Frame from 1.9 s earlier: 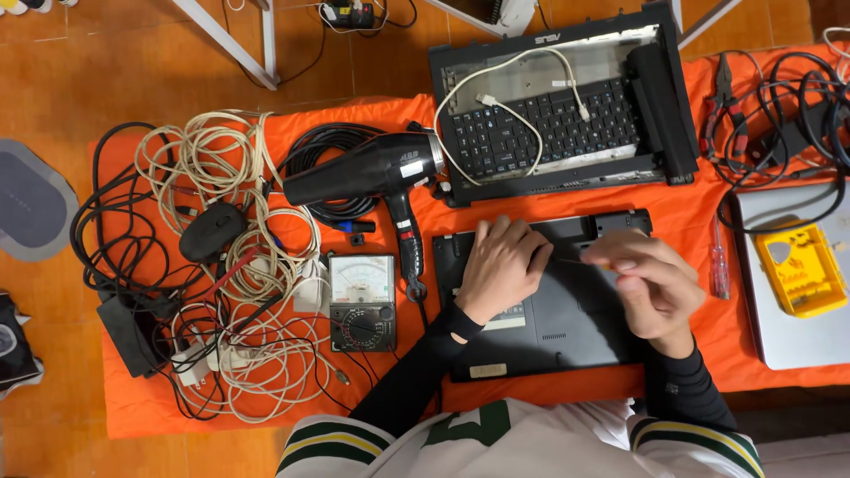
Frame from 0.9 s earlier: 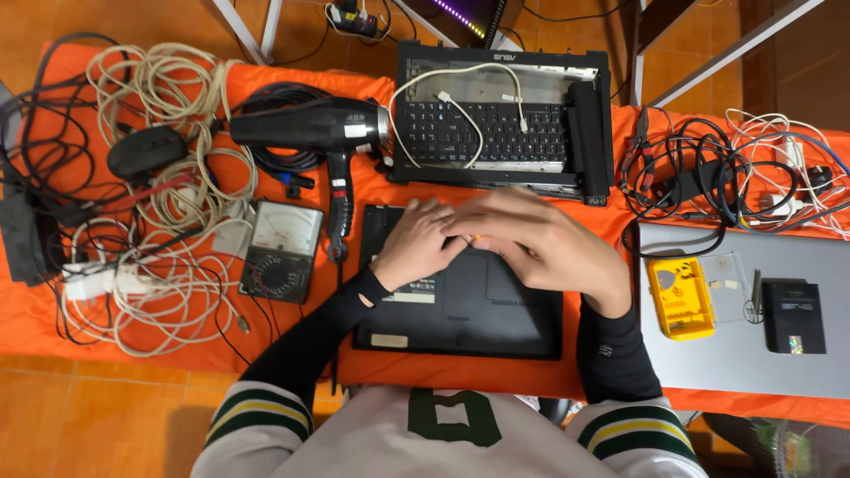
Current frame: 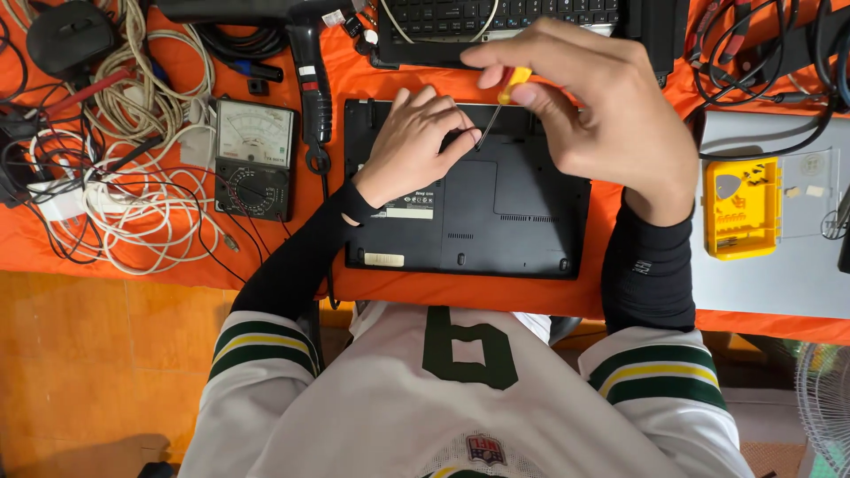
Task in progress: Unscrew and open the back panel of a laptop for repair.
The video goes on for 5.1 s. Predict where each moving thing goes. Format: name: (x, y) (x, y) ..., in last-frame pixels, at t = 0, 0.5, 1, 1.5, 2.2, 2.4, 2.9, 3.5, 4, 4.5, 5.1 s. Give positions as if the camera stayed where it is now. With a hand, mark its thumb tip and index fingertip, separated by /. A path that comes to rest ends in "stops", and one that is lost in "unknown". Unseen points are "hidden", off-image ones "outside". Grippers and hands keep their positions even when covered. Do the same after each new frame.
yellow and red handled screwdriver: (506, 96) (506, 102) (503, 107) (512, 101) (494, 104) (478, 101) (488, 104) (493, 125) (495, 123) (498, 121) (518, 114)
left hand: (478, 137)/(460, 136) (479, 131)/(469, 120) (477, 132)/(464, 123) (479, 130)/(465, 125) (476, 127)/(468, 117) (477, 125)/(470, 110) (475, 126)/(469, 114) (479, 130)/(471, 109) (485, 136)/(467, 129) stops
right hand: (516, 91)/(483, 63) (503, 125)/(463, 84) (492, 132)/(464, 84) (497, 124)/(477, 82) (485, 130)/(466, 87) (480, 122)/(464, 92) (476, 127)/(455, 93) (480, 149)/(469, 123) (493, 140)/(476, 111) (494, 139)/(475, 108) (517, 128)/(485, 99)

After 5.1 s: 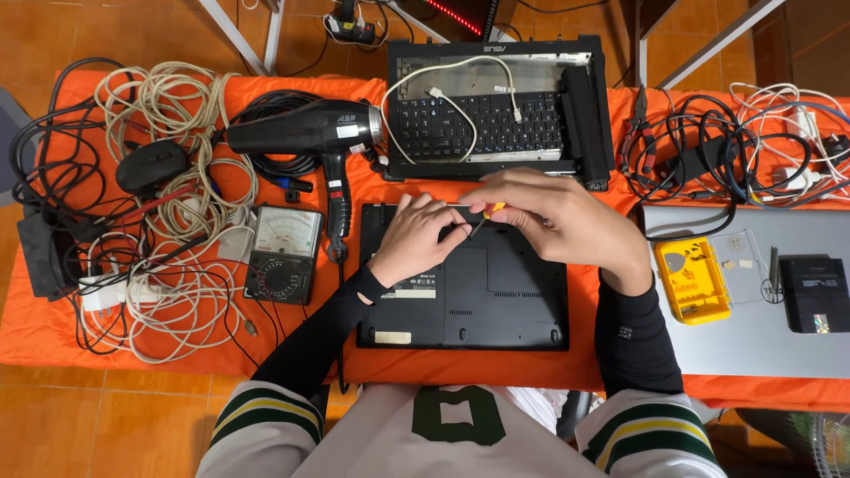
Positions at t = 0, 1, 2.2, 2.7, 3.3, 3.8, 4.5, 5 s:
yellow and red handled screwdriver: (491, 211) (483, 210) (484, 213) (486, 216) (479, 217) (468, 211) (455, 204) (468, 208)

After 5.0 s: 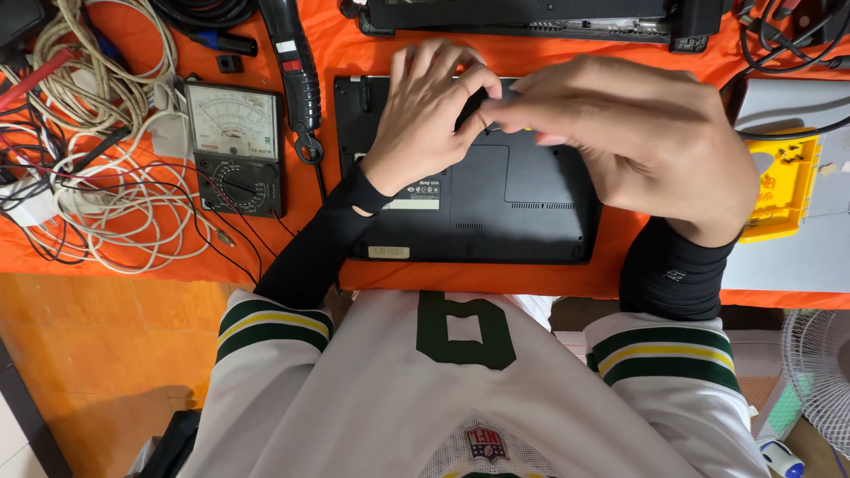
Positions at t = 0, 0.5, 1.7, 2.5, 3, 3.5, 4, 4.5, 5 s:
yellow and red handled screwdriver: (521, 127) (536, 143) (544, 136) (535, 208) (543, 166) (545, 165) (564, 128) (549, 134) (549, 126)
left hand: (494, 112)/(487, 92) (490, 119)/(491, 89) (504, 103)/(485, 69) (501, 104)/(492, 58) (503, 99)/(494, 52) (510, 96)/(500, 63) (513, 94)/(501, 59) (504, 95)/(495, 70) (501, 106)/(501, 75)
right hand: (557, 126)/(506, 111) (550, 141)/(512, 127) (555, 138)/(524, 119) (531, 215)/(496, 169) (525, 196)/(508, 150) (544, 167)/(525, 145) (554, 137)/(531, 107) (557, 127)/(560, 89) (533, 113)/(549, 90)

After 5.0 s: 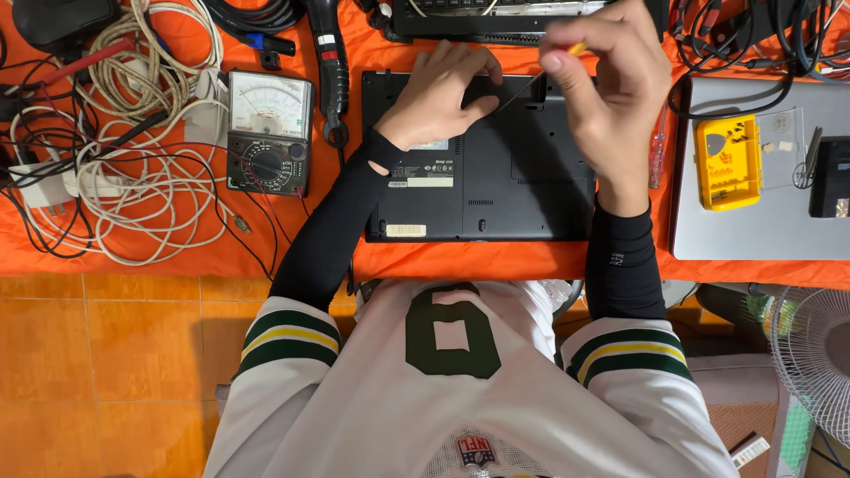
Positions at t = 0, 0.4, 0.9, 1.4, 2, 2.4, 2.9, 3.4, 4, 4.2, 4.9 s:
yellow and red handled screwdriver: (551, 66) (550, 62) (546, 68) (556, 63) (563, 62) (558, 48) (551, 60) (566, 73) (579, 56) (563, 61) (679, 124)
left hand: (492, 107)/(491, 81) (493, 105)/(491, 80) (493, 103)/(491, 80) (494, 103)/(493, 79) (496, 102)/(494, 79) (497, 92)/(498, 67) (495, 92)/(494, 68) (498, 93)/(495, 70) (497, 89)/(492, 67) (496, 82)/(490, 59) (391, 133)/(365, 91)
right hand: (538, 58)/(550, 35) (542, 44)/(553, 8) (554, 53)/(551, 24) (540, 55)/(559, 27) (565, 41)/(568, 17) (541, 45)/(550, 19) (555, 55)/(547, 31) (561, 75)/(540, 35) (581, 66)/(552, 23) (558, 65)/(549, 34) (722, 146)/(734, 138)

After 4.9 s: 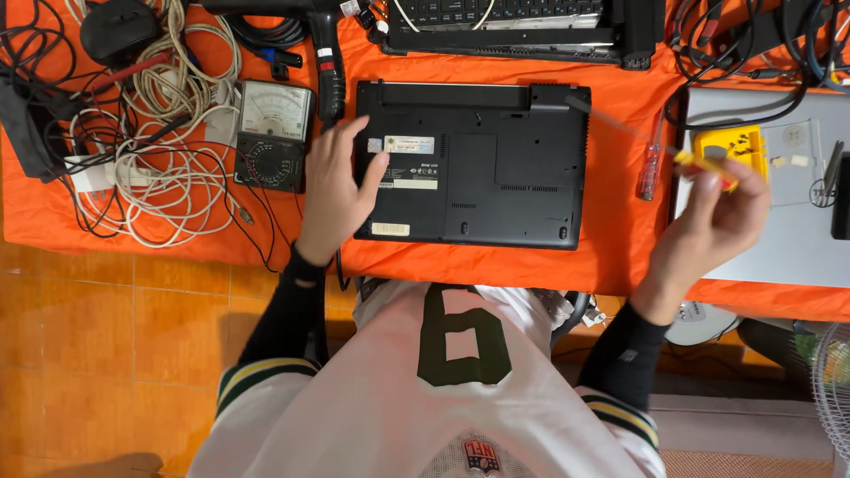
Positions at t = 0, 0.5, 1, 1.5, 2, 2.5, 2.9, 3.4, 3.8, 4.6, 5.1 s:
yellow and red handled screwdriver: (664, 150) (566, 153) (567, 152) (569, 155) (609, 165) (770, 206) (798, 222) (799, 239) (739, 226) (598, 194) (598, 194)
small clear red screwdriver: (651, 165) (651, 165) (651, 165) (651, 165) (651, 165) (651, 165) (651, 165) (651, 165) (651, 165) (648, 170) (613, 240)
left hand: (385, 156)/(364, 120) (387, 179)/(366, 148) (394, 181)/(373, 152) (396, 181)/(375, 152) (400, 180)/(382, 153) (398, 182)/(379, 156) (396, 182)/(377, 157) (398, 184)/(379, 159) (402, 186)/(381, 158) (535, 256)/(506, 197) (530, 256)/(516, 196)
right hand: (709, 171)/(721, 163) (610, 173)/(615, 168) (608, 167)/(614, 162) (612, 170)/(617, 164) (654, 183)/(658, 178) (811, 244)/(814, 236) (844, 267)/(843, 260) (846, 285)/(846, 278) (785, 259)/(785, 261) (643, 195)/(656, 181) (612, 260)/(617, 245)

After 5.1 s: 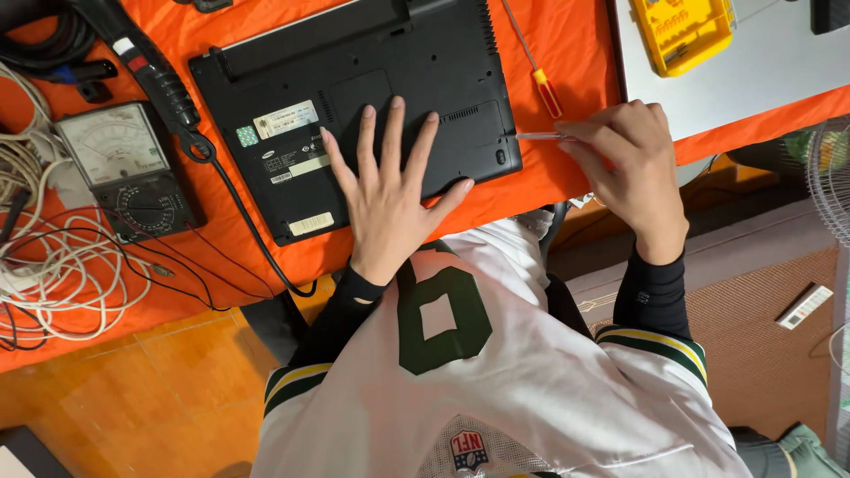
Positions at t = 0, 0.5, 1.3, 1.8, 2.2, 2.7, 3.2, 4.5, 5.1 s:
small clear red screwdriver: (547, 135) (541, 128) (544, 137) (549, 139) (554, 139) (557, 146) (553, 151) (522, 153) (527, 146)
left hand: (470, 178)/(427, 114) (495, 167)/(458, 99) (508, 170)/(474, 92) (511, 177)/(506, 98) (528, 126)/(503, 125) (530, 121)/(506, 128) (528, 122)/(502, 128) (513, 121)/(496, 119) (508, 162)/(490, 131)
right hand: (566, 144)/(566, 125) (564, 134)/(561, 123) (551, 140)/(551, 127) (567, 139)/(560, 126) (570, 144)/(563, 133) (566, 151)/(559, 148) (548, 158)/(553, 144) (543, 155)/(538, 148) (561, 153)/(558, 142)

